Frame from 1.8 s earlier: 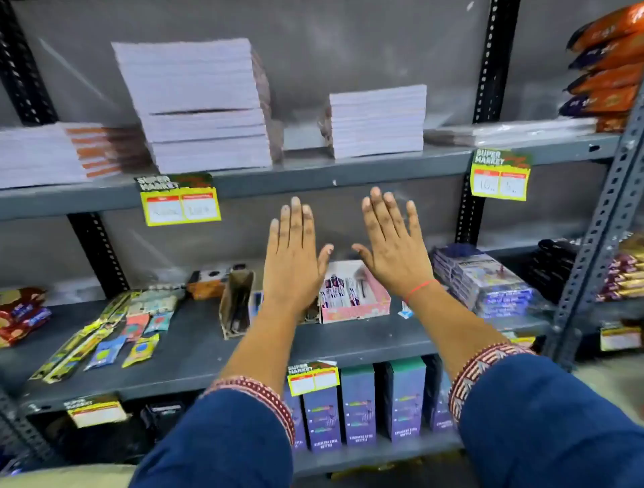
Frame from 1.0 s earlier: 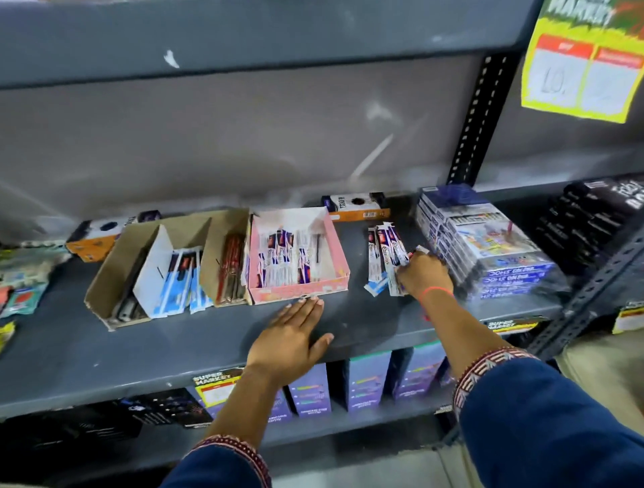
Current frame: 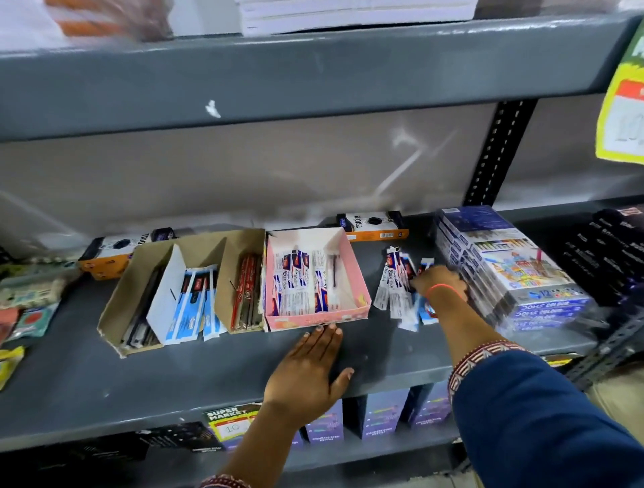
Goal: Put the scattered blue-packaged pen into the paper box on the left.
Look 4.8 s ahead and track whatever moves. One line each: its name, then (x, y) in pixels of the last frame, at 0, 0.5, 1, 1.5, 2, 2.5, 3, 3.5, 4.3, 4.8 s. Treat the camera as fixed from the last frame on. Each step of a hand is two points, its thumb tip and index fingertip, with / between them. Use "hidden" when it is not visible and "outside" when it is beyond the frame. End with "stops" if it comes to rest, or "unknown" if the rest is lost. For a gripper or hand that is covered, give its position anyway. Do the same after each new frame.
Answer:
blue-packaged pen: (427, 292) (436, 271) (365, 299) (358, 313) (259, 320) (183, 285) (195, 301) stops
left hand: (352, 369)/(344, 318) (355, 370)/(342, 316) (347, 373)/(335, 323) (347, 373)/(333, 322) (211, 404)/(208, 349) (127, 405)/(154, 345) (153, 384)/(163, 374) (161, 396)/(160, 375) (339, 380)/(319, 350) (374, 376)/(366, 320)
right hand: (417, 281)/(440, 278) (429, 254)/(422, 254) (365, 284)/(362, 276) (355, 292)/(352, 283) (260, 303)/(256, 283) (187, 264)/(190, 254) (198, 276)/(208, 276) (212, 257)/(216, 256) (421, 283)/(414, 271) (433, 295)/(436, 295)

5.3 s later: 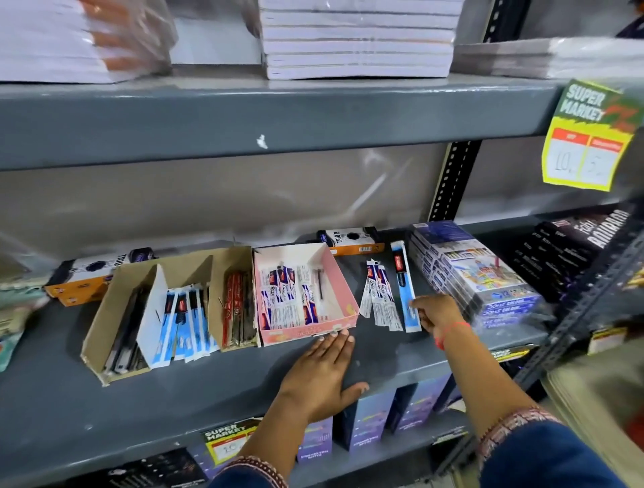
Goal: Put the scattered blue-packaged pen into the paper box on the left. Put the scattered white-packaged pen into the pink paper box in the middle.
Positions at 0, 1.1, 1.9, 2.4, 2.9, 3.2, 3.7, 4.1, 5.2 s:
blue-packaged pen: (406, 286) (363, 283) (197, 308) (164, 315) (175, 323) stops
left hand: (369, 380)/(354, 329) (349, 379)/(337, 334) (227, 404)/(217, 361) (163, 413)/(157, 397) (162, 414)/(157, 398) (164, 405)/(160, 383) (291, 392)/(281, 352) (339, 370)/(330, 330) (337, 376)/(330, 329)
right hand: (411, 309)/(415, 308) (363, 321)/(366, 315) (201, 340)/(201, 329) (178, 331)/(168, 316) (191, 329)/(186, 324) (187, 330)/(175, 313) (314, 298)/(300, 278) (390, 314)/(390, 299) (393, 301)/(398, 301)

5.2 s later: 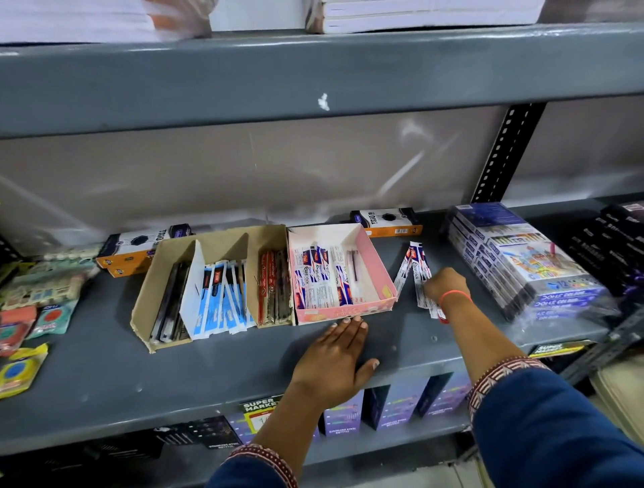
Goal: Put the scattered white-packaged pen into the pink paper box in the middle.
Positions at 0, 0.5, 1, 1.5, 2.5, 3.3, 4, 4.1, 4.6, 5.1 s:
white-packaged pen: (427, 280) (421, 280) (403, 256) (384, 255) (321, 273) hidden hidden hidden hidden hidden
white-packaged pen: (419, 278) (419, 278) (419, 278) (419, 278) (419, 278) (419, 278) (425, 275) (422, 277) (437, 263) (428, 271)
left hand: (375, 360)/(367, 312) (378, 360)/(366, 313) (371, 349)/(363, 314) (339, 350)/(332, 316) (332, 365)/(328, 360) (368, 354)/(363, 322) (389, 345)/(379, 312) stops
right hand: (432, 287)/(437, 286) (417, 288)/(421, 289) (407, 280)/(409, 277) (390, 287)/(393, 280) (327, 284)/(321, 285) (426, 304)/(435, 301) (444, 299)/(449, 296) (444, 300)/(448, 298) (447, 300)/(453, 306) (417, 318)/(431, 307)

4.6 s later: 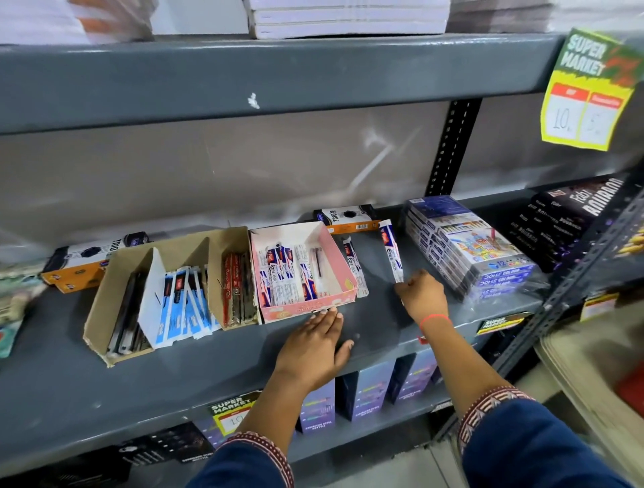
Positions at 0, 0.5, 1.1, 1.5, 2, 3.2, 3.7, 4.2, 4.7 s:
white-packaged pen: (392, 253) (383, 262) (351, 266) (292, 251) (272, 269) hidden hidden hidden hidden
white-packaged pen: (354, 267) (354, 267) (354, 267) (354, 267) (354, 267) (356, 265) (379, 250) (369, 253) (292, 268)
left hand: (351, 335)/(342, 303) (351, 334)/(343, 303) (350, 334)/(341, 303) (349, 336)/(337, 323) (339, 381)/(330, 358) (354, 336)/(347, 302) (356, 338)/(347, 304) (355, 336)/(346, 302) (355, 337)/(344, 313)
right hand: (404, 287)/(409, 291) (376, 305)/(387, 293) (357, 316)/(374, 311) (310, 276)/(315, 268) (279, 288)/(280, 283) (371, 284)/(368, 285) (380, 284)/(386, 282) (373, 288)/(376, 287) (306, 281)/(305, 276)

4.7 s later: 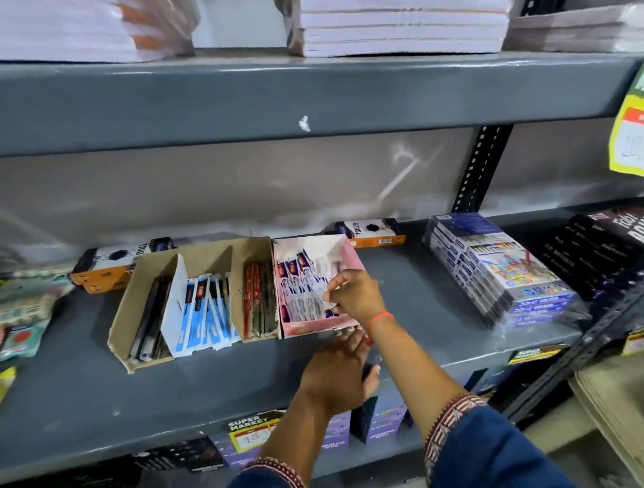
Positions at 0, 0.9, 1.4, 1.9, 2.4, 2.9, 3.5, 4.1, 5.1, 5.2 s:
left hand: (379, 361)/(367, 333) (378, 374)/(367, 364) (377, 375)/(366, 362) (373, 367)/(364, 350) (372, 374)/(365, 369) (374, 371)/(365, 356) stops
right hand: (329, 297)/(330, 293) (377, 277)/(370, 283) (355, 292)/(352, 281) (349, 290)/(346, 277) (326, 299)/(335, 286) (343, 291)/(339, 289) (342, 253)/(343, 251) (342, 271)/(320, 268) (331, 276)/(331, 275) (332, 274)/(331, 273)

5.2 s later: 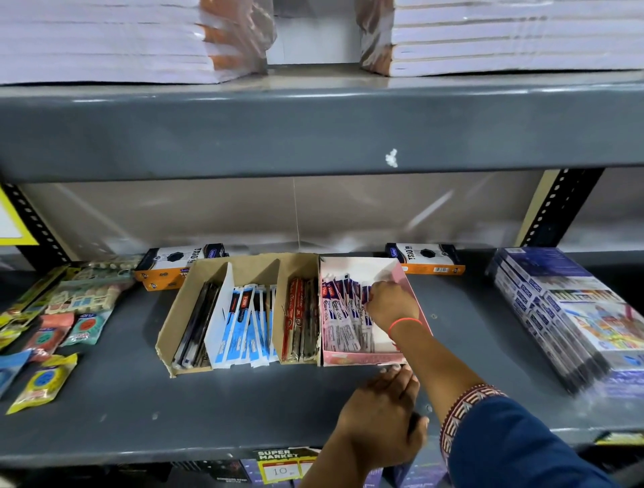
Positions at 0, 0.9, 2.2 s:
left hand: (425, 428)/(414, 402) (428, 431)/(416, 406) (425, 411)/(413, 385)
right hand: (380, 301)/(378, 299) (397, 315)/(391, 308) (336, 334)/(333, 300)

